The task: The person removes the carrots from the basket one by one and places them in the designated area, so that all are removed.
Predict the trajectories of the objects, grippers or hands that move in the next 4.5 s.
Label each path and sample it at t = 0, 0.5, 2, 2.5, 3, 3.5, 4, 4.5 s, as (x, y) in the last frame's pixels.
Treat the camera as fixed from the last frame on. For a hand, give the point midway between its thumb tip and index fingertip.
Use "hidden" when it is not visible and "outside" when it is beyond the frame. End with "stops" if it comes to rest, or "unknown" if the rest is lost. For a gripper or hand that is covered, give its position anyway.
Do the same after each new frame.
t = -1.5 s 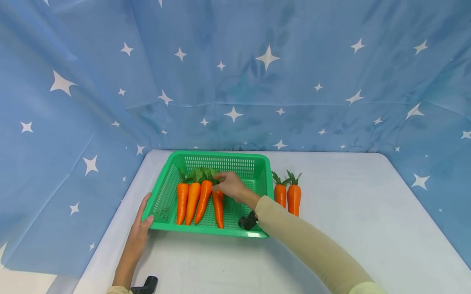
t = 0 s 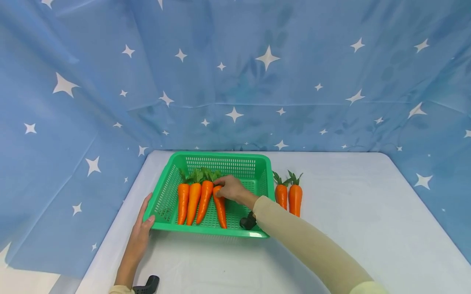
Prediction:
orange carrot with green leaves: (220, 205) (220, 203) (220, 190) (230, 186) (238, 185) (250, 184) (264, 184) (278, 183)
right hand: (217, 190) (218, 187) (221, 173) (231, 168) (240, 164) (253, 164) (267, 164) (282, 163)

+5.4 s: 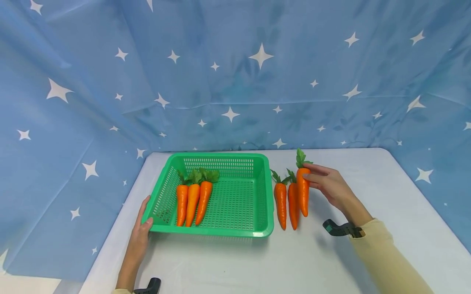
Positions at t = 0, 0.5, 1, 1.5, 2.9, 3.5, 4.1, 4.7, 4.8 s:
orange carrot with green leaves: (303, 189) (310, 192) (311, 196) (309, 198) (302, 199) (299, 206) stops
right hand: (307, 169) (316, 174) (316, 179) (314, 183) (309, 183) (323, 166) (321, 153) (304, 142) (301, 141)

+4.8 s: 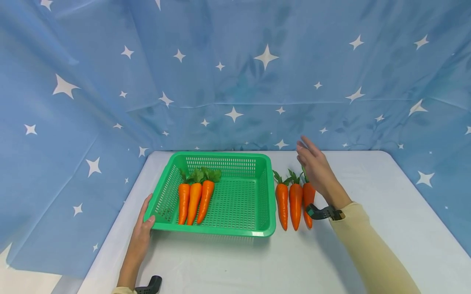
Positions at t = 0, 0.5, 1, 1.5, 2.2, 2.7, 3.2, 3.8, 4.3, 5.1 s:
right hand: (304, 142) (288, 137) (269, 137) (250, 143) (229, 153) (217, 158) (210, 172) (210, 179) (207, 183) (207, 188)

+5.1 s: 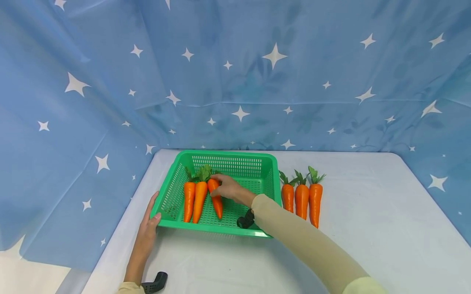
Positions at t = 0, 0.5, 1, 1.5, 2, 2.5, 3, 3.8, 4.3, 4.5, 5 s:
orange carrot with green leaves: (216, 198) (216, 198) (217, 198) (215, 195) (214, 191) (213, 188) (215, 182) (235, 174) (251, 175) (256, 175) (267, 177)
right hand: (213, 187) (213, 188) (214, 188) (214, 185) (213, 180) (212, 177) (215, 169) (236, 160) (252, 160) (258, 161) (271, 162)

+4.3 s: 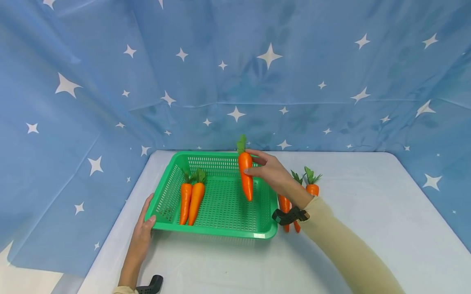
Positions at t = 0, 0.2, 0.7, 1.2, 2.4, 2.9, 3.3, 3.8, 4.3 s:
orange carrot with green leaves: (247, 176) (252, 176) (263, 178) (282, 181) (306, 183) (317, 188) (325, 192) (326, 198) (325, 199)
right hand: (248, 161) (254, 161) (267, 163) (284, 166) (314, 172) (327, 175) (333, 180) (333, 187) (331, 189)

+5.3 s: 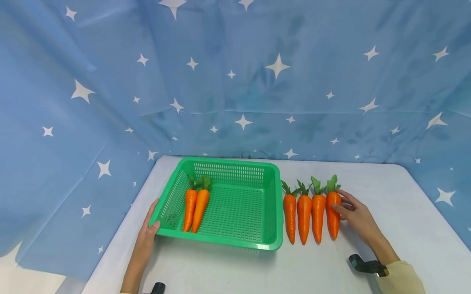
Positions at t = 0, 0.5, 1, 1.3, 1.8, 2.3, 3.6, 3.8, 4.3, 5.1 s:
right hand: (339, 198) (352, 194) (352, 178) (340, 169) (311, 153) (284, 147) (238, 159) (232, 161) (220, 167) (212, 183)

